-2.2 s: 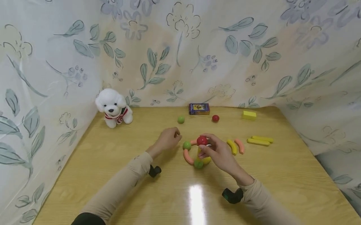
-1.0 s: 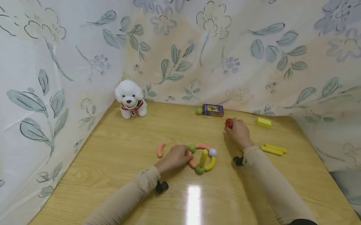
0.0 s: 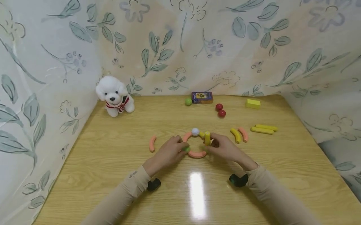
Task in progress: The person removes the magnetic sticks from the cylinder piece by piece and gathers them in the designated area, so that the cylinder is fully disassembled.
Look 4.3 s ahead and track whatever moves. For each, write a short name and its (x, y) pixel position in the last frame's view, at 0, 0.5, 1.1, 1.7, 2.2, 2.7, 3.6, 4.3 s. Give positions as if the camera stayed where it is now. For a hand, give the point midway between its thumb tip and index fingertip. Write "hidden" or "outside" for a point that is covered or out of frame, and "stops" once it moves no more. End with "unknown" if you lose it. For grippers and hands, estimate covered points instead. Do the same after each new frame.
green magnetic ball: (187, 149) (185, 149) (183, 149) hidden hidden (190, 139) (197, 141) (198, 141)
green magnetic ball: (201, 152) (205, 148) (202, 149) (203, 150) (207, 150) (197, 168) (191, 171) (191, 171)
white magnetic ball: (195, 132) (192, 132) (192, 132) (192, 133) (200, 131) (210, 149) (212, 159) (212, 159)
straight yellow magnetic stick: (208, 139) (209, 134) (256, 135) (259, 134) stops
curved yellow magnetic stick: (202, 136) (201, 137) (201, 137) (200, 138) (207, 136) (206, 166) (206, 171) (206, 171)
curved pink magnetic stick: (197, 155) (194, 155) (194, 155) (198, 156) (197, 159) (184, 141) hidden (153, 145)
curved pink magnetic stick: (187, 136) (185, 136) (185, 136) (184, 137) (190, 134) (202, 140) hidden (209, 148)
left hand: (189, 151) (187, 150) (184, 149) (195, 156) (195, 157) (185, 150) (169, 143) (176, 148)
right hand: (206, 145) (209, 142) (264, 135) (202, 152) (205, 149) (207, 159) (198, 143) (205, 142)

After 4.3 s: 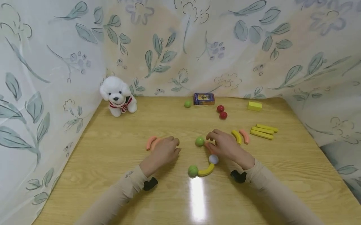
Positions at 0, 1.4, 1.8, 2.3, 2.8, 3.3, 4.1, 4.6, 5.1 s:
green magnetic ball: (200, 142) hidden (205, 161) (202, 163) (201, 164) (219, 122) (218, 113) stops
green magnetic ball: (193, 171) (180, 137) (184, 134) (195, 133) (195, 133) (197, 135) (202, 142) (203, 149) (221, 121)
white magnetic ball: (214, 159) (191, 154) (189, 152) (187, 150) (185, 148) stops
curved yellow magnetic stick: (207, 171) hidden (179, 138) (188, 136) (186, 138) (188, 138) (192, 142) (194, 143) (195, 145)
curved pink magnetic stick: (210, 149) (197, 159) (193, 164) (194, 164) (195, 165) (190, 166) (180, 166) (179, 160) (178, 155)
left hand: (178, 148) (191, 151) (190, 153) (194, 158) (196, 167) (191, 169) (185, 150) (186, 148) (182, 148)
right hand: (207, 143) (200, 161) (205, 158) (200, 166) (198, 167) (219, 123) (201, 143) (202, 151) (221, 122)

